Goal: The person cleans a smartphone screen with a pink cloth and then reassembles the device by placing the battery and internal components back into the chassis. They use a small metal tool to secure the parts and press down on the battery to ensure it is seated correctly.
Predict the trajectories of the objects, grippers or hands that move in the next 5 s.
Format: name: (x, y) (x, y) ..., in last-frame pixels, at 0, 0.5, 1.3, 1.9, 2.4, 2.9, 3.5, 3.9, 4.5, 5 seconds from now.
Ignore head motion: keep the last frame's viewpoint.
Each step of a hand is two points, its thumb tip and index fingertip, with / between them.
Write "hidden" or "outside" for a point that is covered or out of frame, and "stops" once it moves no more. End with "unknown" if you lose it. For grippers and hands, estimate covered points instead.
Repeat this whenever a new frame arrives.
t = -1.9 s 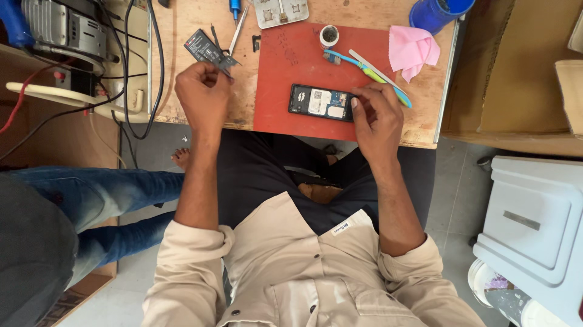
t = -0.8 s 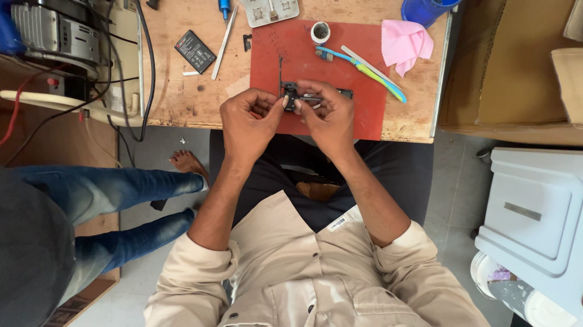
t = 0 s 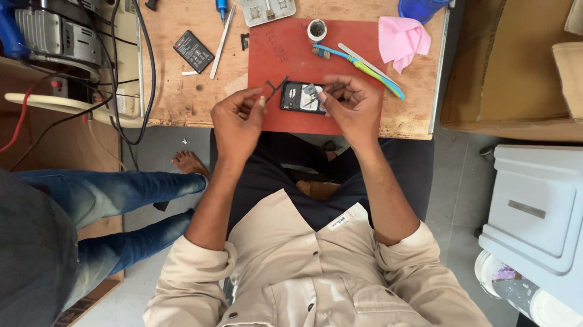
thin black plastic strip with tab: (276, 89) (270, 91) (306, 103) (318, 86) (316, 88) (318, 88) (317, 89) (321, 94) (313, 113) (310, 113)
small black plastic bracket: (312, 92) (330, 73) (353, 69) stops
thin black plastic strip: (314, 100) (350, 84) (348, 79) stops
left hand: (262, 100)/(262, 91) (258, 102)/(256, 99) (283, 110)/(285, 106) (297, 116)/(298, 93) (297, 107)/(294, 87) (297, 104)/(292, 81) (297, 104)/(293, 81) (296, 104)/(294, 82) (289, 102)/(294, 81) (289, 102)/(294, 80)
right hand: (322, 93)/(325, 79) (343, 86)/(345, 78) (326, 105)/(324, 93) (340, 88)/(342, 83) (336, 94)/(337, 89) (342, 92)/(340, 88) (339, 91)/(339, 86) (343, 97)/(339, 88) (335, 116)/(330, 111) (332, 118)/(326, 115)

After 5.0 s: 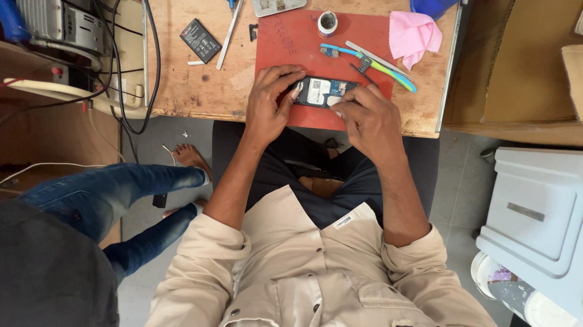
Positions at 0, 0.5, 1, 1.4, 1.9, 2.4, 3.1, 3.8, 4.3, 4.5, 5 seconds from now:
thin black plastic strip with tab: (319, 105) (318, 104) (317, 105) (318, 104) (328, 99) (322, 100) (327, 80) stops
left hand: (298, 94)/(304, 71) (300, 103)/(307, 71) (299, 104)/(309, 74) (300, 100)/(309, 73) (296, 99)/(306, 73) (296, 99)/(306, 73) (300, 103)/(303, 69) (305, 106)/(306, 73) (308, 96)/(293, 74) stops
right hand: (340, 112)/(335, 108) (345, 112)/(331, 105) (342, 108)/(335, 107) (339, 110)/(338, 105) (356, 102)/(345, 98) (343, 99)/(336, 94) (348, 84)/(347, 79) stops

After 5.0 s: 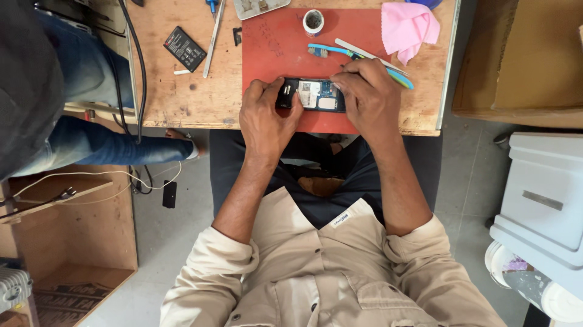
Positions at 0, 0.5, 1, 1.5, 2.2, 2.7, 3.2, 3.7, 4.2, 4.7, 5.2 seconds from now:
left hand: (296, 96)/(280, 78) (299, 97)/(283, 82) (301, 95)/(290, 72) (293, 86)/(285, 80) (325, 87)/(327, 79) (326, 86)/(325, 84) (332, 79)/(323, 78) (320, 93)/(318, 84) (300, 100)/(297, 86) (292, 98)/(297, 88) (293, 100)/(296, 87)
right hand: (337, 83)/(335, 78) (328, 85)/(328, 79) (330, 86)/(325, 79) (339, 83)/(335, 71) (332, 100)/(343, 76) (338, 94)/(342, 77) (336, 94)/(342, 77) (334, 102)/(338, 84) (325, 108)/(330, 91) (327, 104)/(330, 91) (324, 101)/(328, 87)

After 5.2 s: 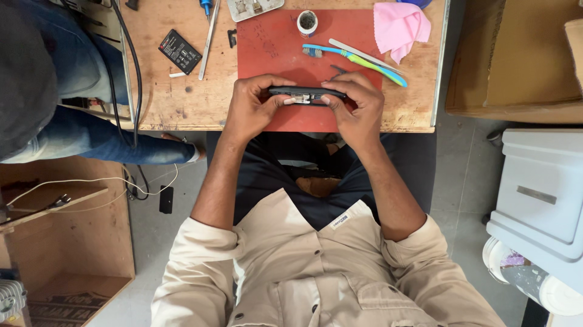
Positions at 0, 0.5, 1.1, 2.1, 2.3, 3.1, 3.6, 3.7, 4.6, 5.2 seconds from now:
thin black plastic strip with tab: hidden hidden hidden hidden hidden (314, 86) (312, 88) (312, 87) (326, 83) (323, 85)
left hand: (289, 96)/(293, 84) (295, 91)/(294, 80) (296, 90)/(292, 82) (302, 115)/(290, 74) (302, 115)/(291, 75) (300, 112)/(293, 83) (299, 107)/(292, 83) (297, 106)/(291, 84) stops
right hand: (320, 96)/(324, 82) (308, 97)/(315, 79) (317, 100)/(316, 73) (323, 93)/(322, 88) (325, 93)/(323, 89) (334, 90)/(337, 86) (326, 95)/(330, 92) (325, 96)/(328, 91) (336, 87)/(340, 84) (333, 93)/(336, 90)

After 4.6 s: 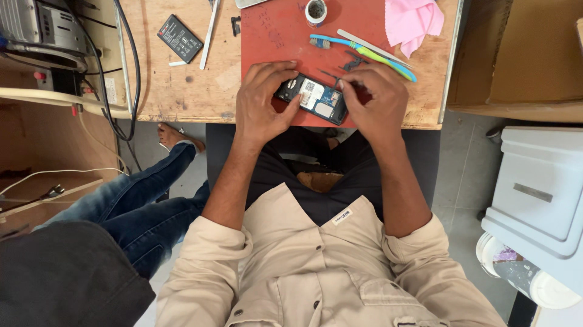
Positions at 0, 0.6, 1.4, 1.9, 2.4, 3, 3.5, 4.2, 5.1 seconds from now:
thin black plastic strip with tab: (334, 77) (330, 80) (323, 86) (321, 85) (343, 70) (343, 64) stops
left hand: (298, 97)/(294, 76) (298, 101)/(296, 78) (299, 99)/(296, 77) (299, 98)/(295, 75) (296, 91)/(286, 87) (300, 90)/(288, 69) stops
right hand: (343, 82)/(347, 79) (339, 88)/(343, 85) (335, 92)/(339, 87) (335, 91)/(338, 88) (346, 83)/(352, 71) (336, 127)/(332, 109) (333, 134)/(325, 112) (328, 133)/(324, 120) (343, 104)/(344, 99)

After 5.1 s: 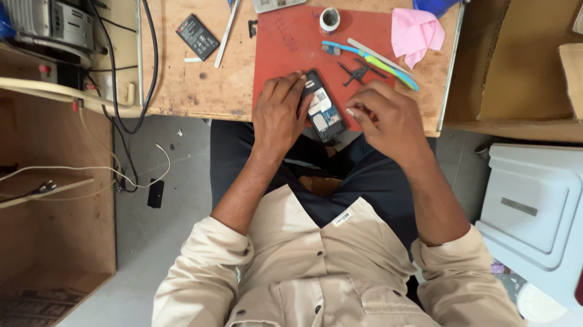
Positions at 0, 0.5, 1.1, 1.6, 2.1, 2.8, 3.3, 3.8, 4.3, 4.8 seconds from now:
black phone with open back: (321, 105) (311, 107) (311, 107) (312, 104) (311, 104) (311, 106) (312, 110) (308, 108) (312, 111) (313, 108)
left hand: (309, 96)/(302, 76) (302, 123)/(302, 79) (308, 126)/(296, 85) (310, 125)/(295, 84) (310, 126)/(296, 84) (309, 126)/(296, 86) (313, 129)/(300, 87) (307, 127)/(303, 84) (309, 128)/(302, 86) (319, 131)/(315, 90)
right hand: (350, 110)/(351, 105) (330, 136)/(342, 105) (337, 130)/(343, 99) (343, 129)/(336, 96) (333, 104)/(327, 100) (339, 130)/(336, 108) (350, 114)/(351, 109) (336, 142)/(326, 131) (339, 115)/(337, 107) (395, 81)/(398, 72)

